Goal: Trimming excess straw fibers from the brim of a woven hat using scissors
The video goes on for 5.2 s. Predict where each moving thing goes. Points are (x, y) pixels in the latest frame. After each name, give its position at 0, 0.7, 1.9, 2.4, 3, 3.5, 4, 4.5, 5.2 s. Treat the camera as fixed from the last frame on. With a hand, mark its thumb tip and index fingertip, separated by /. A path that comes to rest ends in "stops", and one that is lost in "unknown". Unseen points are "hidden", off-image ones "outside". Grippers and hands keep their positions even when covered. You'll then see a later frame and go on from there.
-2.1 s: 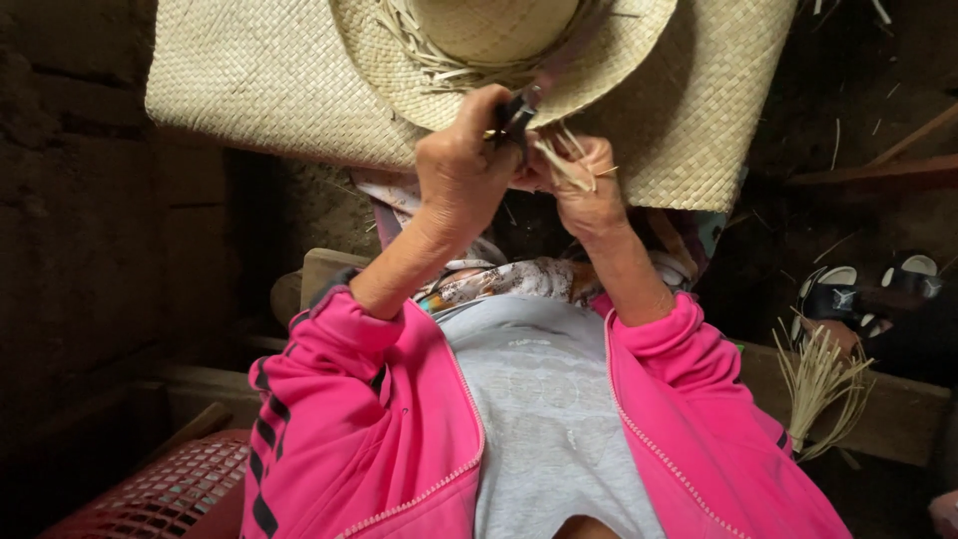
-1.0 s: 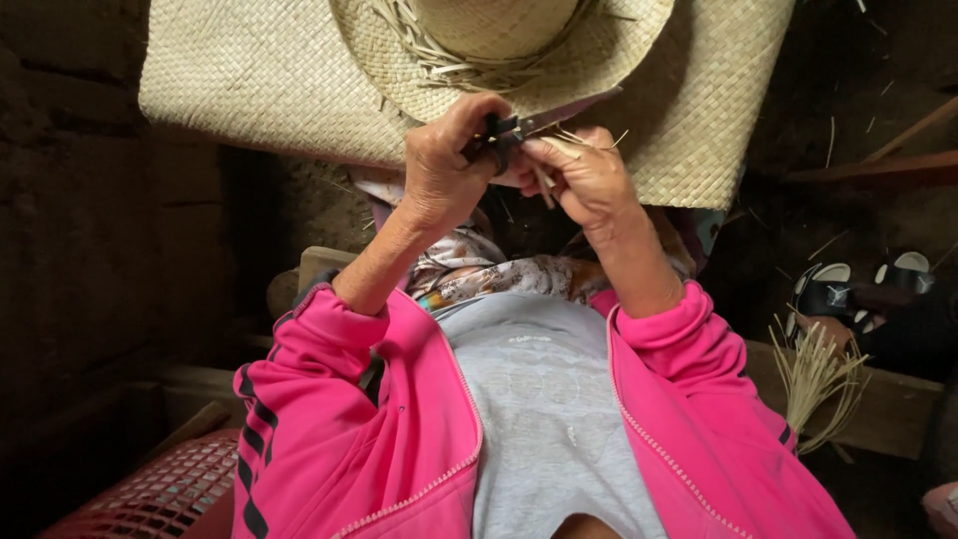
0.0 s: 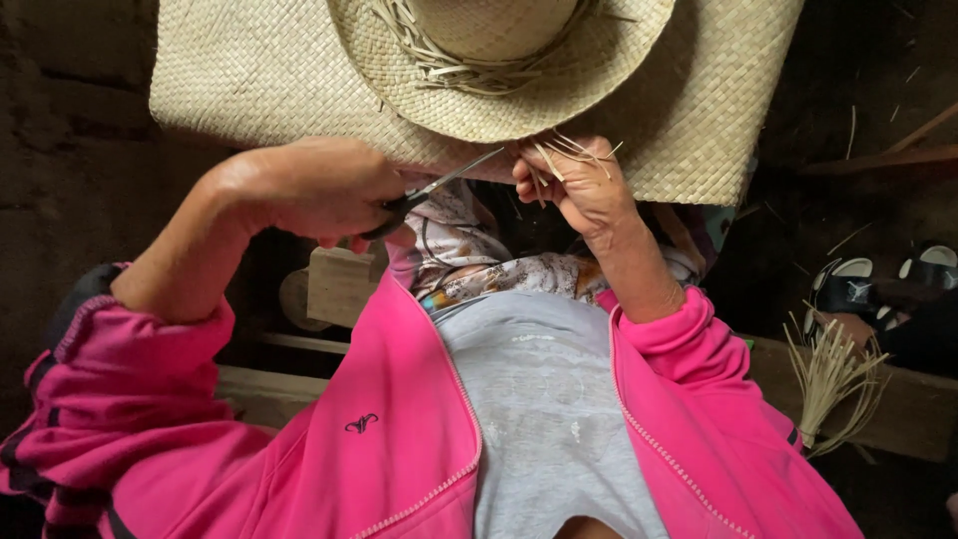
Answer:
black-handled scissors: (427, 190) (427, 174) (435, 173) (442, 170) (469, 156) (437, 183) (530, 160) (498, 133) (547, 157)
thin straw fiber strands: (555, 157) (557, 156) (555, 157) (555, 158) (556, 158) (542, 153) (539, 138) (554, 149) (542, 137)
left hand: (396, 227)/(375, 247) (406, 218)/(370, 222) (421, 213)/(364, 224) (421, 212)/(370, 216) (428, 177)/(434, 203) (392, 200)/(369, 219) (488, 183)/(499, 153) (429, 152)/(442, 142) (481, 175)/(515, 145)
right hand: (524, 147)/(528, 157) (522, 147)/(529, 158) (524, 151)/(527, 168) (524, 150)/(528, 166) (524, 150)/(531, 169) (522, 165)/(524, 178) (486, 201)/(487, 196) (492, 198)/(495, 193) (502, 187)/(507, 218)

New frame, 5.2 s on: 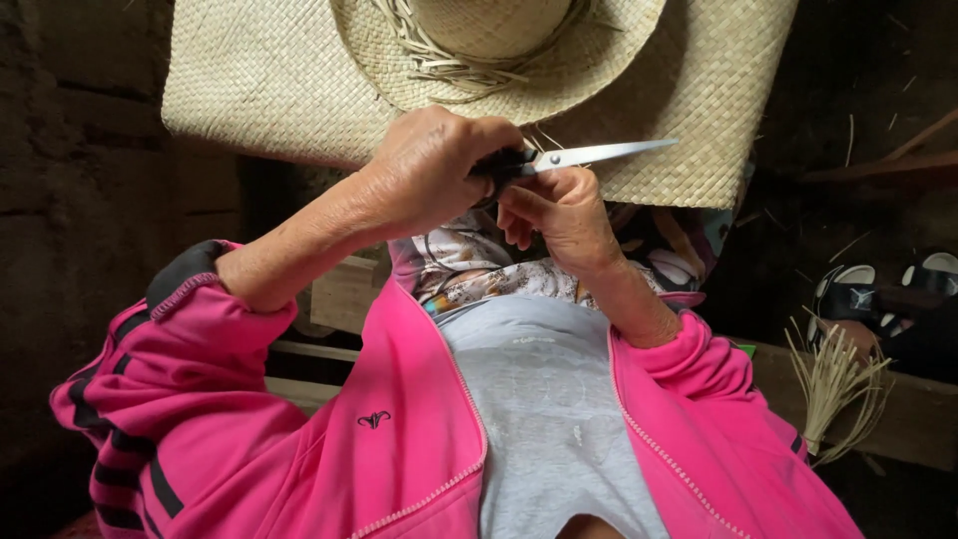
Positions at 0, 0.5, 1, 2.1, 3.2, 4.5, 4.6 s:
black-handled scissors: (545, 162) (515, 64) (507, 100) (507, 99) (428, 181) (437, 177) (439, 176)
thin straw fiber strands: (539, 142) (534, 157) (541, 149) (560, 157) (554, 159) stops
left hand: (481, 179)/(514, 150) (459, 93)/(481, 55) (472, 148)/(487, 104) (499, 149)/(490, 105) (407, 217)/(382, 226) (420, 210)/(390, 217) (424, 212)/(390, 216)
right hand: (500, 191)/(506, 220) (509, 208)/(506, 214) (528, 141)/(532, 145) (533, 147)/(531, 162) (521, 150)/(527, 165) stops

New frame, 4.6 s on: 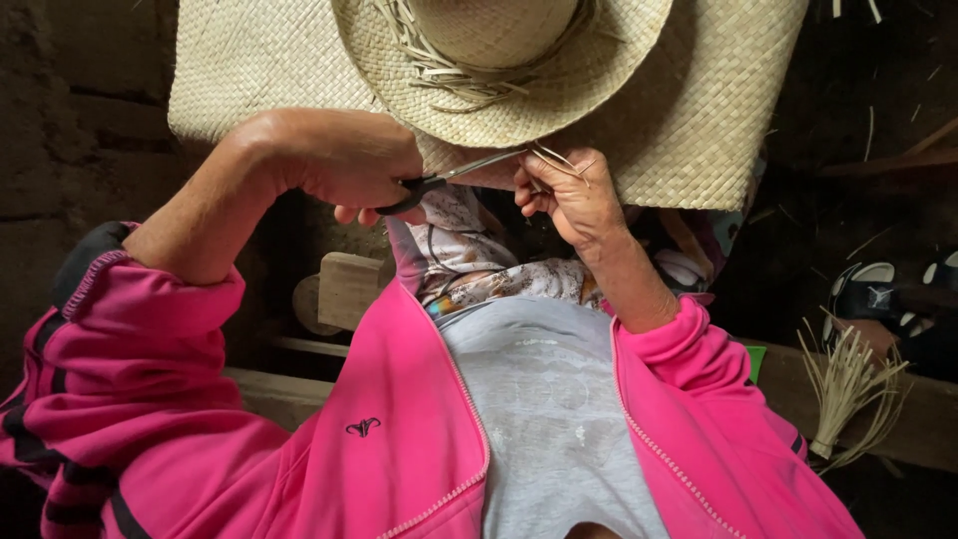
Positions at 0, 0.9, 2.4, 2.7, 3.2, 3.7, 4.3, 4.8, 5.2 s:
black-handled scissors: (434, 181) (427, 173) (452, 162) (467, 158) (465, 159) (510, 138) (552, 155) (511, 51) (505, 115)
thin straw fiber strands: (552, 160) (556, 156) (556, 159) (555, 161) (557, 158) (551, 158) (546, 163) (541, 168) (539, 179)
left hand: (420, 218)/(386, 222) (380, 192)/(358, 221) (409, 165)/(393, 214) (445, 178)/(395, 203) (440, 184)/(390, 201) (480, 153)/(460, 152) (506, 178)/(521, 150) (464, 61)/(458, 56) (470, 150)/(479, 109)
right hand: (523, 155)/(526, 167) (524, 152)/(521, 170) (521, 154)/(526, 174) (519, 157)/(526, 180) (523, 159)/(534, 180) (496, 212)/(491, 210) (508, 191)/(512, 186) (601, 138)/(592, 131) (524, 143)/(525, 164)

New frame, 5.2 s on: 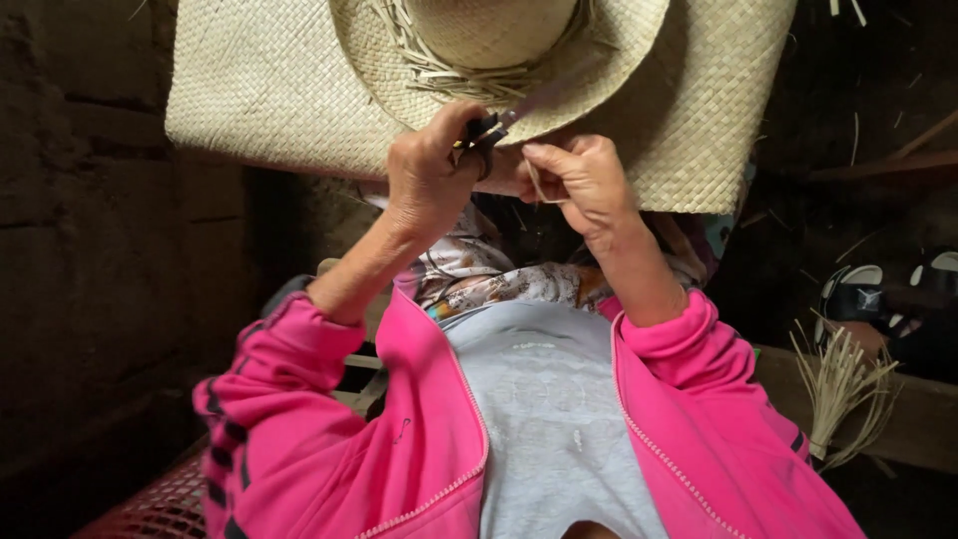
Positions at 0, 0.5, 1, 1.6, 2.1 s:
black-handled scissors: (504, 120) (503, 116) (451, 180) (441, 174) (464, 157)
left hand: (470, 154)/(479, 114) (477, 156)/(489, 121) (420, 204)/(405, 214) (423, 212)/(374, 222) (406, 157)/(403, 200)
right hand: (523, 147)/(524, 168) (534, 157)/(535, 172) (526, 153)/(529, 160) (532, 153)/(533, 172) (532, 151)/(560, 174)

